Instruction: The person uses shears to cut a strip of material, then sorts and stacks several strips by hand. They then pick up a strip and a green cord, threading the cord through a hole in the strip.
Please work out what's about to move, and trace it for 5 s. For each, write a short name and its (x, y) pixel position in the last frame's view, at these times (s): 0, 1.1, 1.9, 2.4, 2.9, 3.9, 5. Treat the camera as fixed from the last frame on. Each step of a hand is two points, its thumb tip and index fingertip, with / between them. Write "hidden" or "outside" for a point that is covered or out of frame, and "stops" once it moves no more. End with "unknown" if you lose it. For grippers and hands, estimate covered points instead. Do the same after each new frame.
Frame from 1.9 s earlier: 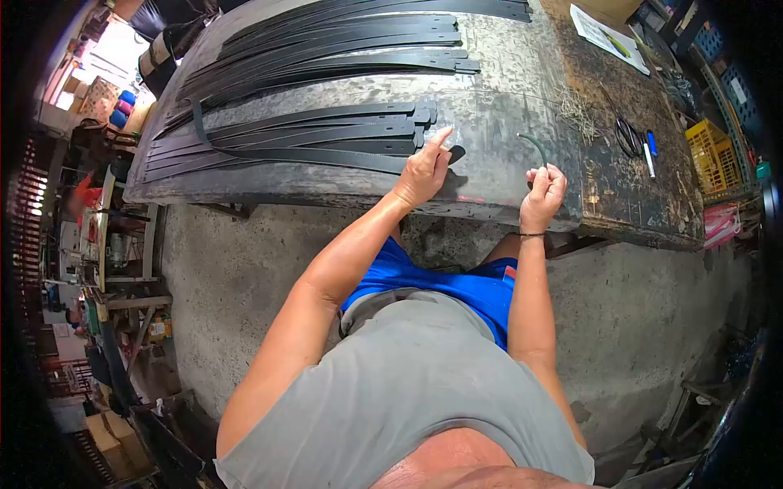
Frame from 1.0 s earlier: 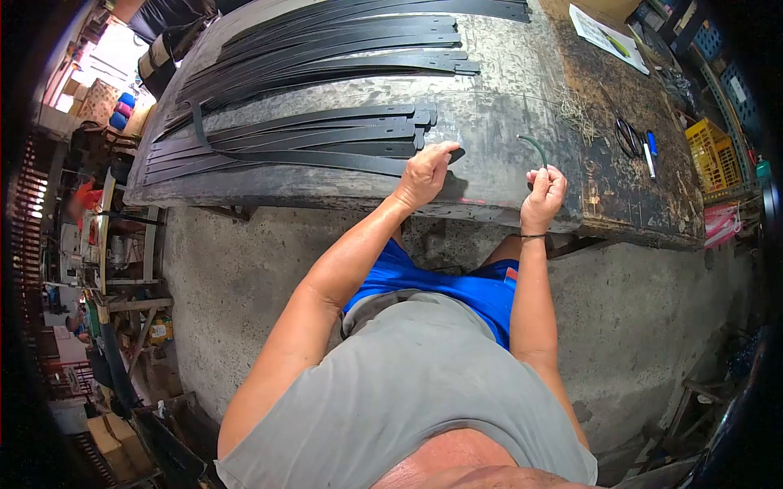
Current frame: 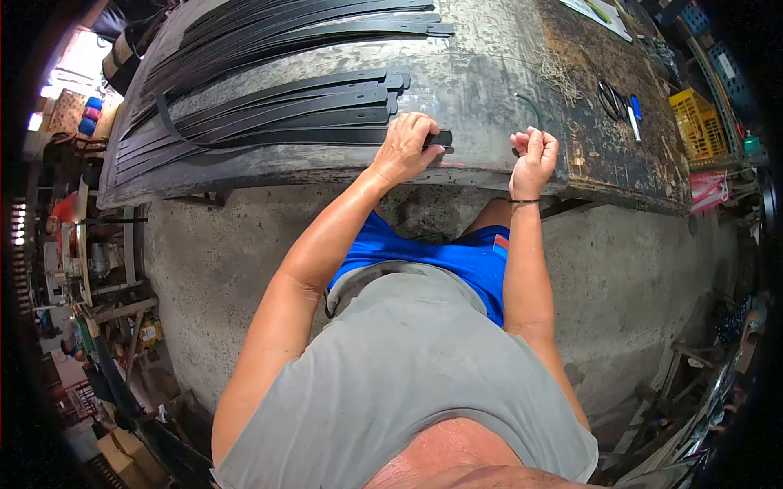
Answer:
green cord: (536, 110) (619, 172) stops
black shears: (611, 95) (611, 95) (618, 92) (487, 155) (473, 161) (477, 173) (615, 137)
long black strip: (275, 137) (279, 123) (262, 129) (253, 131) (250, 132) (251, 132) (274, 144)
left hand: (436, 150)/(435, 131) (452, 146)/(457, 124) (422, 111)/(424, 104) (437, 126)/(424, 105) (436, 130)/(425, 107) (436, 134)/(431, 111) (432, 155)/(434, 119)
right hand: (537, 133)/(533, 131) (628, 160)/(631, 163) (611, 104)/(624, 91) (479, 189)/(498, 156) (464, 196)/(482, 159) (466, 203)/(482, 168) (606, 118)/(618, 102)

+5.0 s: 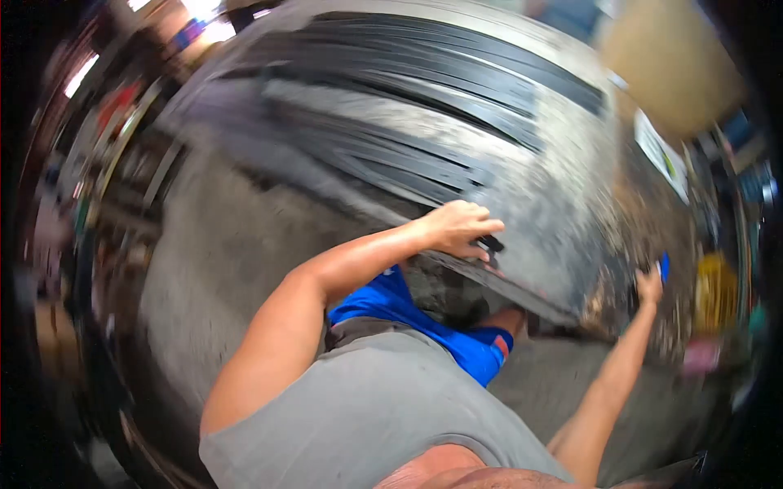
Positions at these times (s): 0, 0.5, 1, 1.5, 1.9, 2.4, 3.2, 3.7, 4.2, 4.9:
long black strip: (355, 177) (358, 166) (443, 195) (416, 160) (400, 141) (351, 126) (344, 124) stops
long black strip: hidden hidden hidden hidden hidden hidden hidden hidden (374, 84) (343, 172)
left hand: (483, 257)/(499, 228) (493, 251)/(488, 231) (427, 201)/(428, 194) unknown
right hand: (636, 271)/(652, 260) (537, 263)/(542, 227) (674, 320)/(682, 297) unknown

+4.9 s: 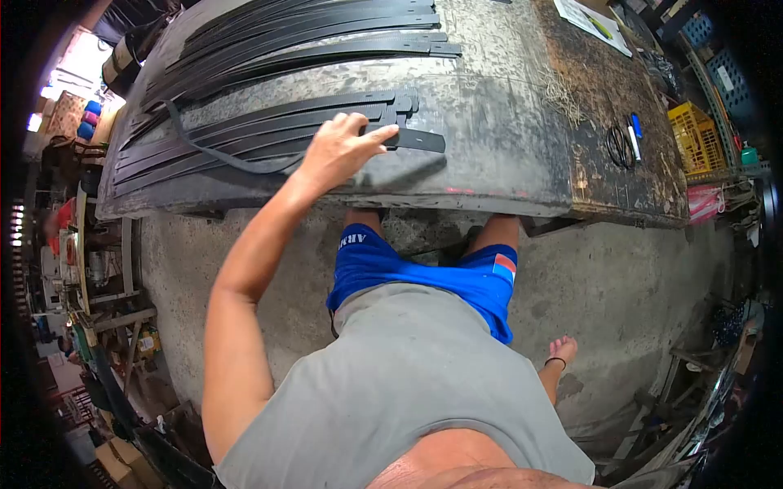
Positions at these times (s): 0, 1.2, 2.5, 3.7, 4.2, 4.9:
green cord: hidden (657, 263) (477, 146) stops
long black strip: (263, 169) (284, 157) stops
left hand: (377, 152)/(394, 131) (443, 156)/(441, 151) (449, 152)/(444, 152) (447, 154)/(438, 148) stops
right hand: (573, 338)/(572, 337) (644, 281)/(649, 278) (490, 159)/(493, 159) stops

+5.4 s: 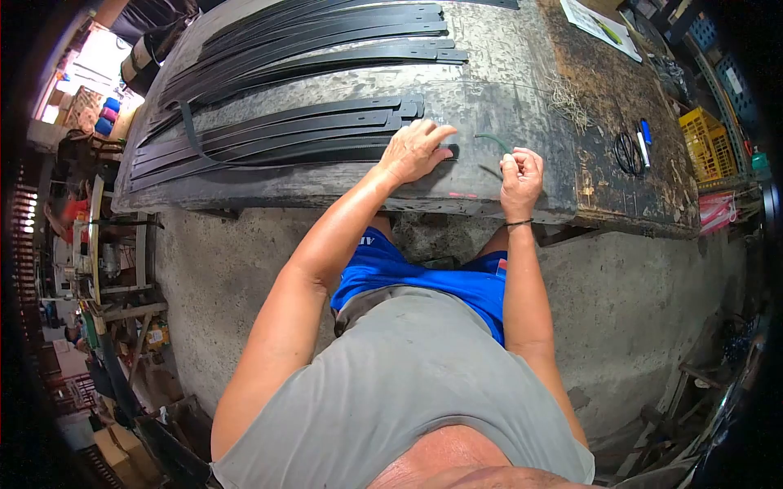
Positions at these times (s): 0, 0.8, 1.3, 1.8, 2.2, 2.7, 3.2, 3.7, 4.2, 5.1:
green cord: (498, 141) (489, 148) (477, 156) (475, 156) (489, 143) (476, 144) (475, 144) (476, 143) (486, 138) (483, 151)
left hand: (449, 152)/(450, 139) (449, 160)/(449, 158) (448, 158)/(444, 157) (448, 158)/(444, 157) (449, 176)/(447, 167) (433, 164)/(438, 160) (439, 167)/(438, 161) (440, 166)/(441, 157) (447, 163)/(447, 145) (441, 175)/(429, 171)
right hand: (506, 156)/(508, 160) (498, 160)/(502, 164) (489, 168)/(493, 168) (489, 168)/(492, 168) (498, 157)/(501, 159) (488, 157)/(491, 155) (487, 157)/(491, 155) (486, 157)/(490, 155) (495, 153)/(499, 154) (497, 162)/(499, 164)

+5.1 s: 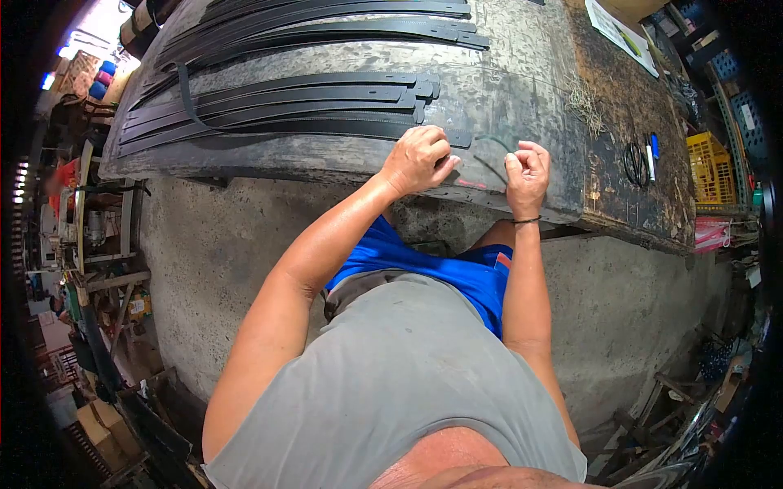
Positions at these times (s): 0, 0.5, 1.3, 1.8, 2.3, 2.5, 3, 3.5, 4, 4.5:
green cord: (499, 142) (490, 145) (534, 129) (533, 131) (536, 129) (537, 128) (542, 126) (552, 125) (450, 121) (455, 113)
long black strip: (297, 126) (296, 126) (292, 134) (217, 166) (207, 184) (212, 199) (188, 231) (186, 233) (202, 223) (216, 209)
left hand: (454, 161)/(442, 156) (452, 160)/(443, 155) (456, 142)/(462, 125) (337, 60)/(319, 40) (340, 69)/(341, 53) (357, 81)/(362, 80) (357, 131)/(338, 128) (319, 139)/(328, 133) (384, 162)/(368, 167) (398, 149)/(403, 159)
right hand: (512, 155)/(513, 157) (503, 158)/(506, 159) (536, 150)/(533, 149) (539, 151)/(535, 148) (542, 149)/(538, 144) (542, 146)/(538, 146) (543, 142)/(539, 141) (551, 140)/(543, 139) (460, 137)/(431, 143) (466, 129)/(440, 137)

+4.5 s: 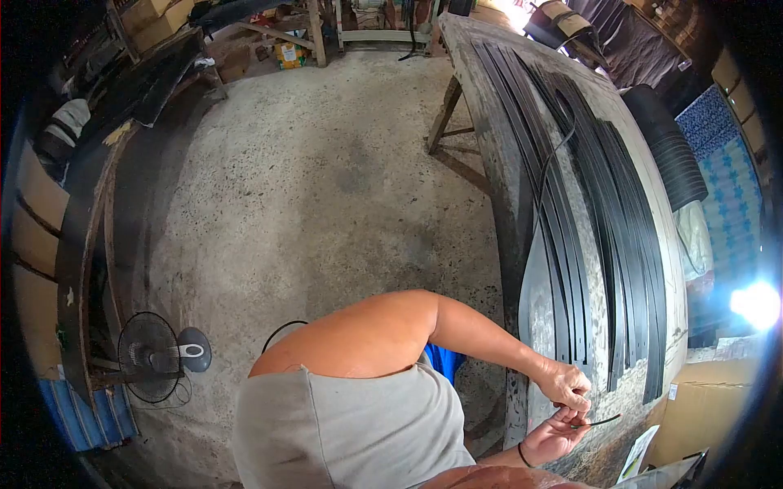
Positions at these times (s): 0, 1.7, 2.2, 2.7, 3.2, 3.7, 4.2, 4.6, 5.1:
green cord: (597, 423) hidden hidden (612, 471) outside outside outside outside outside
long black strip: (529, 269) (584, 261) (570, 243) (577, 255) (568, 229) (571, 242) stops
left hand: (583, 409)/(566, 403) (563, 141)/(586, 133) (570, 332)/(599, 316) (582, 349)/(600, 352) (576, 286)/(593, 286) (557, 395)/(583, 379) (514, 458)/(523, 456) (588, 372)/(593, 352) (586, 382)/(594, 359)
right hand: (588, 430)/(583, 419) outside (616, 452)/(610, 447) (600, 477)/(597, 470) outside outside outside outside outside

